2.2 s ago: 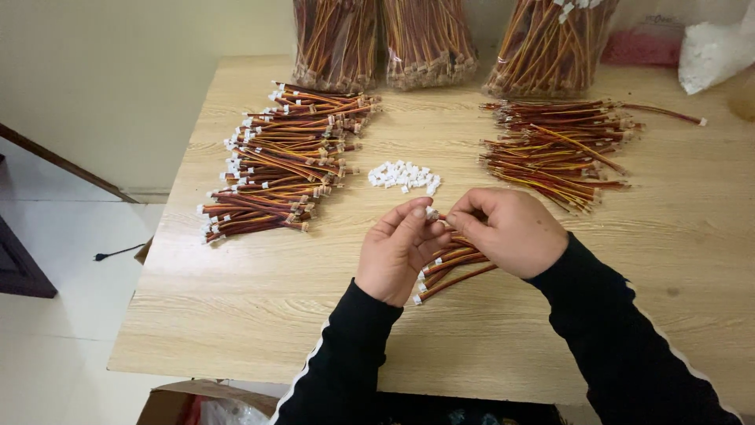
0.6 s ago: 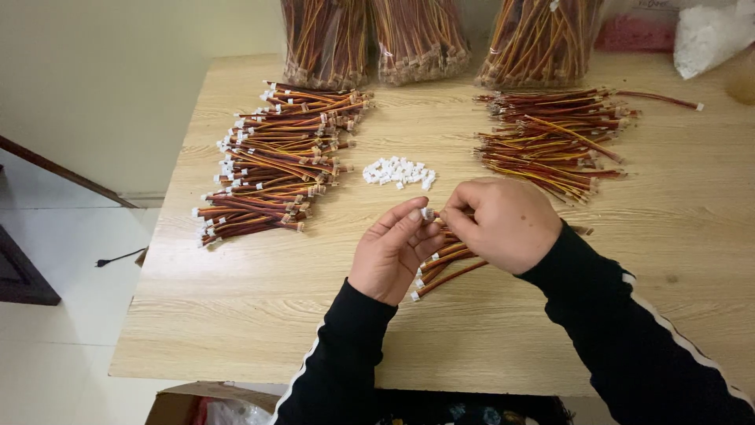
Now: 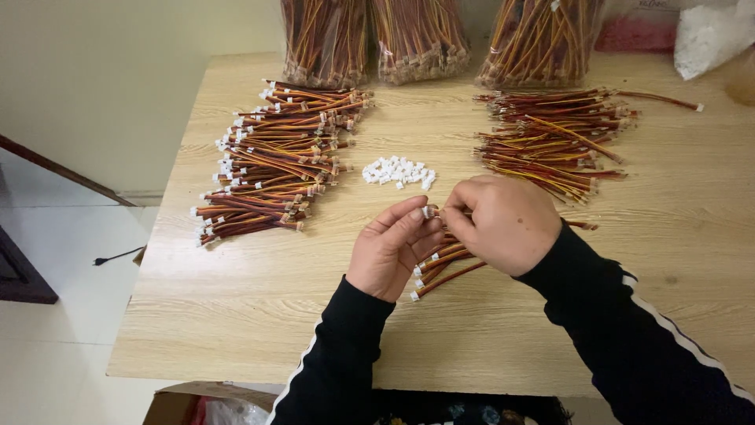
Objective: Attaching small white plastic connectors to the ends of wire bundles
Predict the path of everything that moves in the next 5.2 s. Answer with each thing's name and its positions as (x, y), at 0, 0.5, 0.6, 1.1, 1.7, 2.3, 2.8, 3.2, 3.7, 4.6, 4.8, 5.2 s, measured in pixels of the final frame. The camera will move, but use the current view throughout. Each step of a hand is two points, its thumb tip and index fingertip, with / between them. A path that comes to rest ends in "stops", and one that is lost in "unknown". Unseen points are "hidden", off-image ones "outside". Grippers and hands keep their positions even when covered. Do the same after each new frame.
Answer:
red, brown and yellow wire bundle: (511, 216) (511, 219) (511, 219) (514, 219) (510, 215) (502, 218) (433, 216) (435, 212) (495, 213) (495, 208) (486, 208) (476, 213)
left hand: (419, 215)/(423, 200) (420, 220)/(424, 205) (421, 220)/(423, 205) (421, 219)/(426, 206) (426, 220)/(430, 206) (424, 217)/(427, 209) (418, 215)/(424, 207) (419, 208)/(426, 200) (419, 208)/(426, 200) (425, 206)/(429, 198) (422, 204)/(426, 195) (437, 223)/(434, 206)
right hand: (447, 215)/(456, 218) (450, 214)/(457, 218) (449, 214)/(458, 218) (445, 213)/(459, 220) (453, 214)/(460, 216) (446, 218)/(453, 222) (442, 217)/(446, 218) (442, 211)/(446, 216) (440, 205)/(445, 211) (437, 199)/(444, 206) (436, 198)/(442, 204) (603, 160)/(610, 143)

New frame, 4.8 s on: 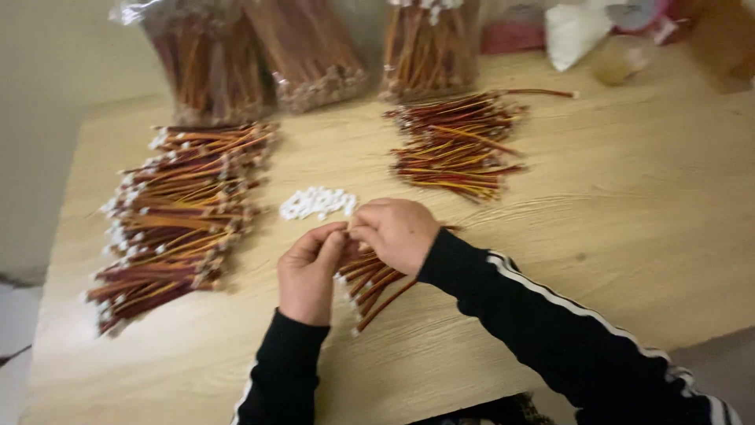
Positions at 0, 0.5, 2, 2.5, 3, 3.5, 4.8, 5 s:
red, brown and yellow wire bundle: hidden hidden (384, 236) (385, 238) (391, 231) (423, 234) (413, 242) (412, 240)
left hand: (342, 237)/(345, 226) (362, 252)/(356, 235) (381, 248)/(387, 240) (346, 256)/(352, 256) (349, 255)/(352, 254) (357, 259)/(357, 260) (347, 266)/(353, 269) (342, 263)/(343, 262)
right hand: (353, 229)/(361, 232) (507, 156)/(510, 139) (382, 235)/(378, 233) (422, 210)/(423, 224) (427, 203)/(425, 196) (372, 250)/(383, 247) (361, 260)/(369, 265) (366, 254)/(374, 257)

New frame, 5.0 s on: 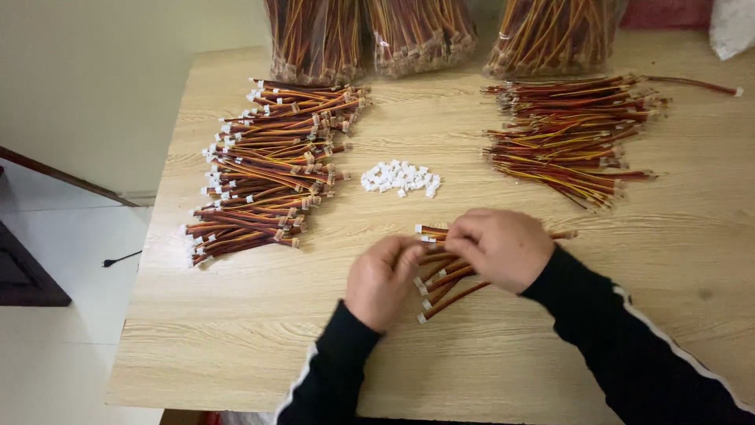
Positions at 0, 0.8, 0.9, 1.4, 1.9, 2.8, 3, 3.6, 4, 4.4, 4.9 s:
red, brown and yellow wire bundle: (501, 237) (499, 243) (500, 246) (488, 252) (493, 258) (532, 257) stops
small white plastic connector: hidden hidden (416, 211) (427, 245) (429, 254) (431, 248) stops
left hand: (420, 246)/(420, 245) (410, 202)/(402, 194) (420, 211)/(411, 203) (419, 247)/(424, 234) (420, 258)/(424, 243) (421, 254)/(423, 239) (423, 255)/(425, 242) (423, 252)/(423, 237) (428, 255)/(430, 240) (425, 252)/(427, 238) (422, 251)/(423, 238)
right hand: (448, 242)/(455, 247) (463, 210)/(467, 215) (459, 214)/(460, 221) (458, 255)/(465, 262) (459, 266)/(464, 271) (459, 259)/(468, 261) stops

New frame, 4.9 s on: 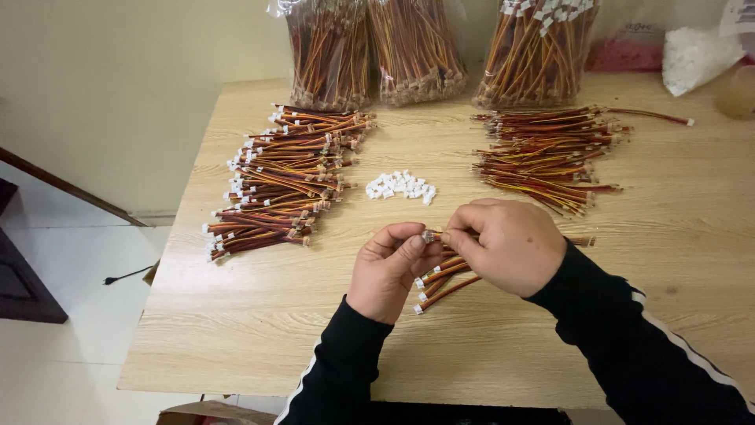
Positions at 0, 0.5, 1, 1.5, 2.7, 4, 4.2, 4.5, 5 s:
red, brown and yellow wire bundle: (511, 238) (513, 237) (514, 236) (514, 236) (514, 242) (514, 246) (510, 247) (508, 254) (511, 259)

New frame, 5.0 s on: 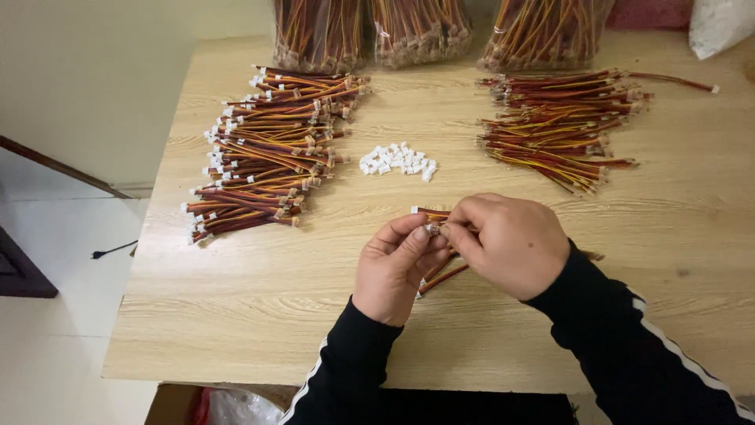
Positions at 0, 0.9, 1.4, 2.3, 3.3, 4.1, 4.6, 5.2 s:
red, brown and yellow wire bundle: (517, 241) (511, 250) (500, 252) (516, 248) (486, 243) (515, 251) (501, 249) (505, 249)
small white plastic connector: (431, 228) (423, 235) (427, 239) (431, 237) (434, 237) (437, 241) stops
left hand: (424, 232)/(425, 220) (417, 241)/(420, 229) (419, 243)/(423, 230) (425, 242)/(428, 229) (429, 241)/(431, 229) (431, 244)/(432, 232) stops
right hand: (450, 228)/(460, 229) (440, 239)/(452, 240) (442, 243)/(454, 244) (449, 238)/(459, 239) (454, 233)/(456, 242) (451, 238)/(457, 244) (452, 238)/(456, 243) (455, 241)/(462, 250)

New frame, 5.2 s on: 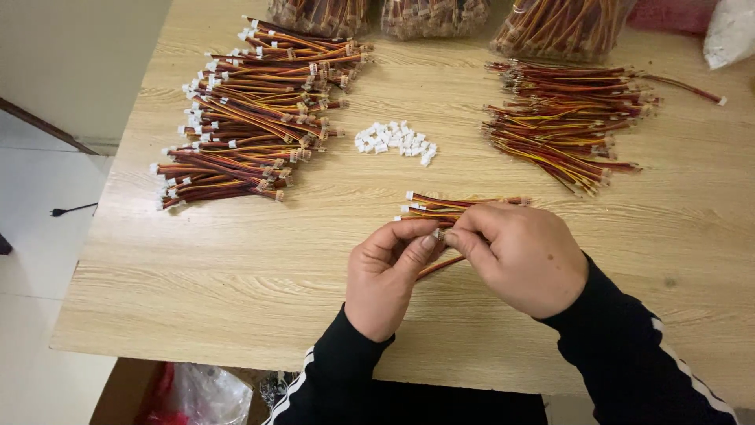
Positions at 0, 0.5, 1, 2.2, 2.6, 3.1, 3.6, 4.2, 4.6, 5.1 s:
red, brown and yellow wire bundle: (507, 246) (522, 245) (527, 241) (532, 245) (512, 244) (511, 243) (515, 233) (501, 239) stops
red, brown and yellow wire bundle: hidden hidden hidden hidden hidden hidden hidden (537, 163) (542, 165) (566, 140)
left hand: (431, 236)/(435, 222) (438, 239)/(438, 225) (433, 238)/(434, 226) (437, 235)/(441, 224) (426, 230)/(433, 220) (429, 233)/(437, 224) (424, 229)/(429, 221) (465, 255)/(447, 198) (449, 254)/(448, 217) (446, 258)/(447, 218)
right hand: (454, 233)/(461, 242) (454, 231)/(458, 239) (453, 233)/(462, 242) (454, 235)/(463, 244) (457, 238)/(461, 241) (451, 234)/(456, 244) (440, 222)/(449, 232) (574, 193)/(584, 183) (578, 197)/(587, 192) (640, 155)/(632, 141)

